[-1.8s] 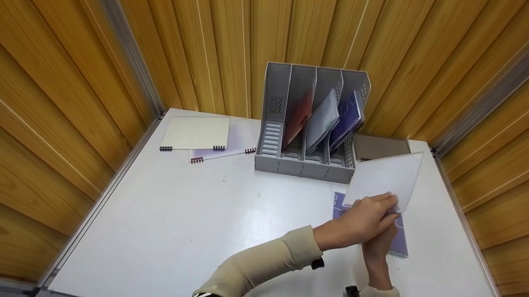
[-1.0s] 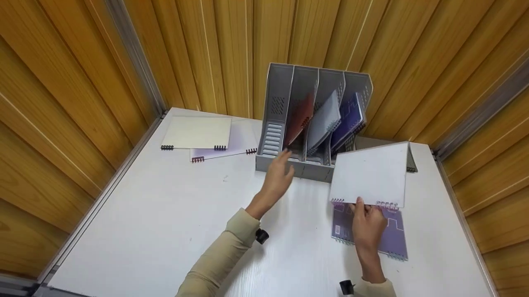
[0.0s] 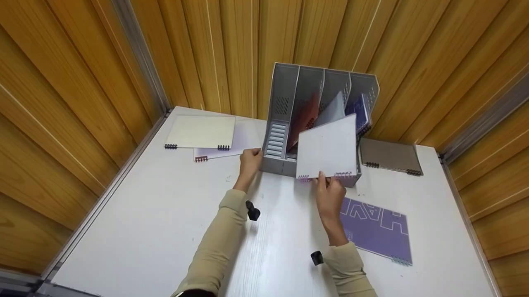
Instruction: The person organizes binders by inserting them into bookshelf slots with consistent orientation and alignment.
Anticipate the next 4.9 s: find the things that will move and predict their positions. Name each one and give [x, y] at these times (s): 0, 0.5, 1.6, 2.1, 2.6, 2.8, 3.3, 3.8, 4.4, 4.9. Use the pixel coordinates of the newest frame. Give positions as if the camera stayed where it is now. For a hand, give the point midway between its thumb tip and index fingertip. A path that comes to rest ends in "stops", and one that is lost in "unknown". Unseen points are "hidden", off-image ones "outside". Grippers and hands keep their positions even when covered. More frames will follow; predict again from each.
white notebook with pink rings: [328, 150] [320, 127] [303, 123] [304, 118] stops
left hand: [267, 153] [267, 156] [268, 154] [266, 153] [266, 153] [266, 153] [266, 153] [267, 153] [267, 155] [283, 181]
right hand: [324, 177] [315, 153] [300, 146] [302, 141] [304, 137] [307, 137] [319, 154] [346, 195] [378, 239] [374, 252]

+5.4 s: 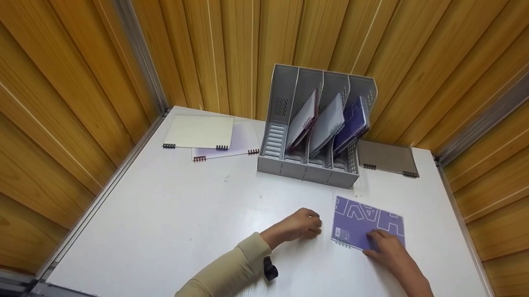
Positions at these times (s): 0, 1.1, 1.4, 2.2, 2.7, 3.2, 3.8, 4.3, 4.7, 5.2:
purple notebook with white lettering: [368, 226] [370, 224] [368, 218] [359, 187] [353, 180] [347, 174] [338, 169] [323, 156] [306, 135] [287, 118]
left hand: [324, 224] [350, 226] [354, 221] [371, 210] [374, 203] [349, 192] [266, 152] stops
right hand: [370, 246] [365, 246] [365, 241] [363, 219] [351, 218] [347, 200] [338, 190] [324, 178] [304, 158] [287, 147]

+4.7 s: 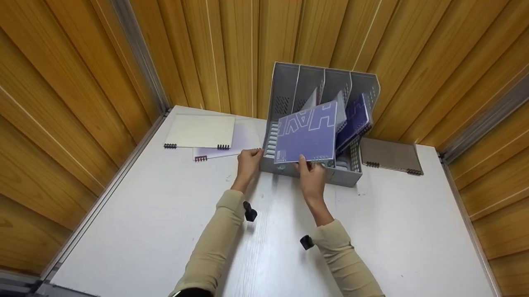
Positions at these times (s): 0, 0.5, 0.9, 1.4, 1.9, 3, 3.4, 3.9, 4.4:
purple notebook with white lettering: [307, 134] [288, 117] [285, 119] stops
right hand: [306, 157] [288, 146] [287, 143] [283, 139] [281, 135] [337, 163] [386, 172] [394, 175] [388, 175]

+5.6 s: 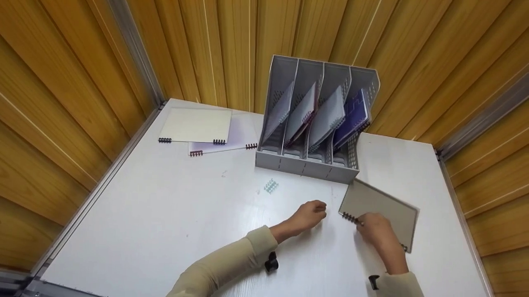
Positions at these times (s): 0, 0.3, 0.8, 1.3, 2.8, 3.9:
brown notebook with black rings: [380, 212] [369, 222] [354, 219] [342, 197] [325, 184] [303, 156]
left hand: [332, 211] [331, 214] [326, 224] [333, 209] [325, 193] [265, 159]
right hand: [363, 225] [349, 238] [339, 242] [345, 223] [336, 213] [313, 185]

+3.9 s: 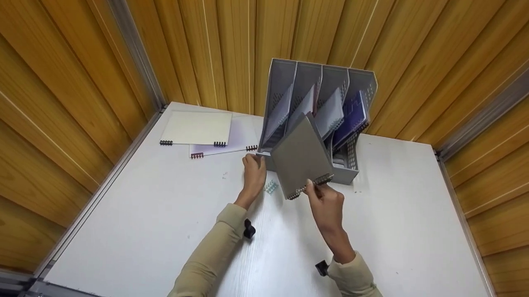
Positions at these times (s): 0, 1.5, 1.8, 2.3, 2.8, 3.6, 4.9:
brown notebook with black rings: [302, 157] [286, 115] [292, 117] [286, 116] [278, 116] [278, 115] [278, 111]
left hand: [265, 160] [262, 148] stops
right hand: [312, 185] [298, 138] [303, 143] [291, 139] [275, 138] [276, 134] [276, 133]

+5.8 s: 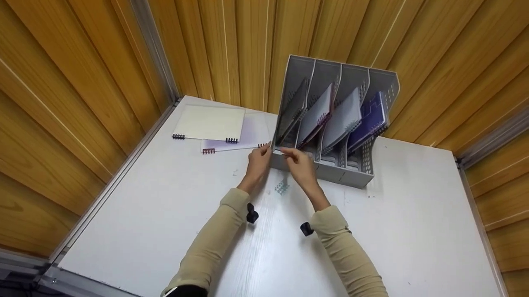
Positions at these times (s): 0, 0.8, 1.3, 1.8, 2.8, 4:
cream notebook with black rings: [209, 123] [209, 123] [209, 122] [214, 128] [213, 131] [218, 131]
left hand: [276, 147] [246, 146] [235, 140] [238, 149] [184, 141] [192, 133]
right hand: [289, 156] [273, 181] [258, 180] [251, 174] [242, 160] [246, 163]

